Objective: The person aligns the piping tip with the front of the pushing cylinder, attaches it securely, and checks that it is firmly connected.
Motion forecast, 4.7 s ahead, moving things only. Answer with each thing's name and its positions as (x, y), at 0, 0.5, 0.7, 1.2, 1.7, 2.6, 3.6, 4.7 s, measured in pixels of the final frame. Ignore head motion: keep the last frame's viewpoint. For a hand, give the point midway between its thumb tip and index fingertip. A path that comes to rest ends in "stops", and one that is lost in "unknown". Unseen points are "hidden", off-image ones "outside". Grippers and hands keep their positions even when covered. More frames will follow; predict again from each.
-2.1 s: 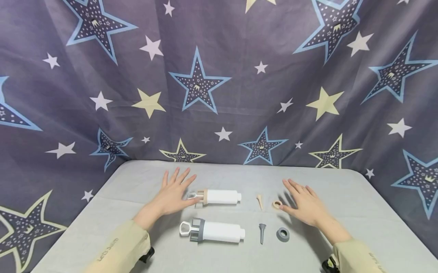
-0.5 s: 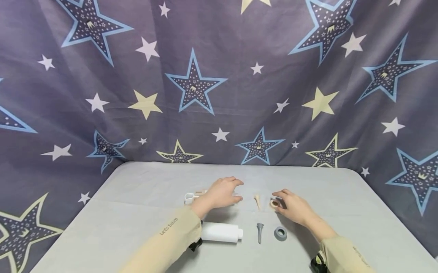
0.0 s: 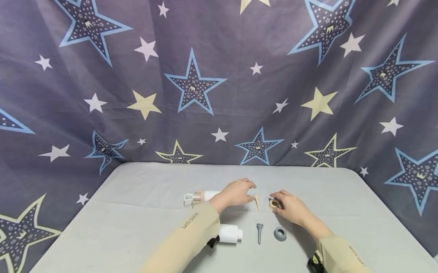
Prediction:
beige piping tip: (258, 202) (258, 202) (258, 202) (257, 203) (257, 206) (256, 201) (250, 190) (244, 182)
beige screw ring: (274, 203) (275, 202) (275, 203) (275, 203) (275, 203) (275, 201) (273, 192) (269, 184)
left hand: (250, 192) (252, 195) (254, 197) (252, 201) (250, 201) (247, 196) (241, 191) (235, 182)
right hand: (266, 201) (264, 200) (264, 200) (266, 202) (266, 202) (268, 199) (266, 190) (263, 182)

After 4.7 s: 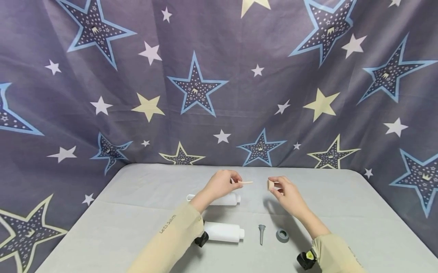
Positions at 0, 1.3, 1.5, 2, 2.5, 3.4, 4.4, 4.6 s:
beige piping tip: (246, 183) (258, 187) (258, 188) (260, 188) (263, 188) hidden (262, 191) hidden
beige screw ring: (271, 185) (265, 187) (264, 187) (263, 188) (262, 188) (262, 187) (257, 189) (256, 190)
left hand: (237, 183) (250, 185) (250, 185) (251, 187) (253, 188) (254, 189) (232, 187) (227, 190)
right hand: (265, 184) (257, 184) (257, 185) (256, 185) (254, 186) (253, 186) (252, 188) (250, 189)

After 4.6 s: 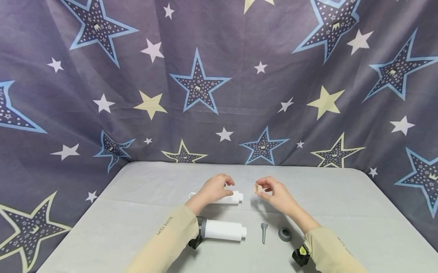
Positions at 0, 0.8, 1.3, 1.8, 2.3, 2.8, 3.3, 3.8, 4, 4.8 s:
white piping cylinder with beige cap: (218, 198) (218, 197) (218, 198) (218, 193) (223, 190) (226, 185) (227, 185) stops
left hand: (229, 189) (224, 197) (224, 197) (224, 192) (229, 189) (232, 185) (233, 185) stops

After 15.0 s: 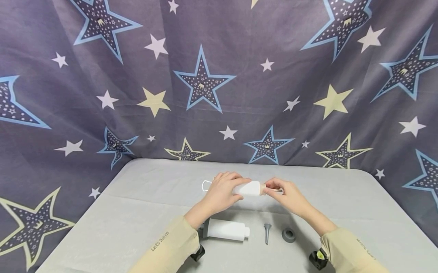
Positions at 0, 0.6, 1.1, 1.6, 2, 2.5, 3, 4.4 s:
beige screw ring: (263, 189) (264, 192) (263, 192) (264, 191) (263, 191) (264, 191) (262, 193) (256, 196)
right hand: (259, 187) (263, 191) (261, 187) (258, 192) (257, 192) (257, 190) (255, 192) (250, 195)

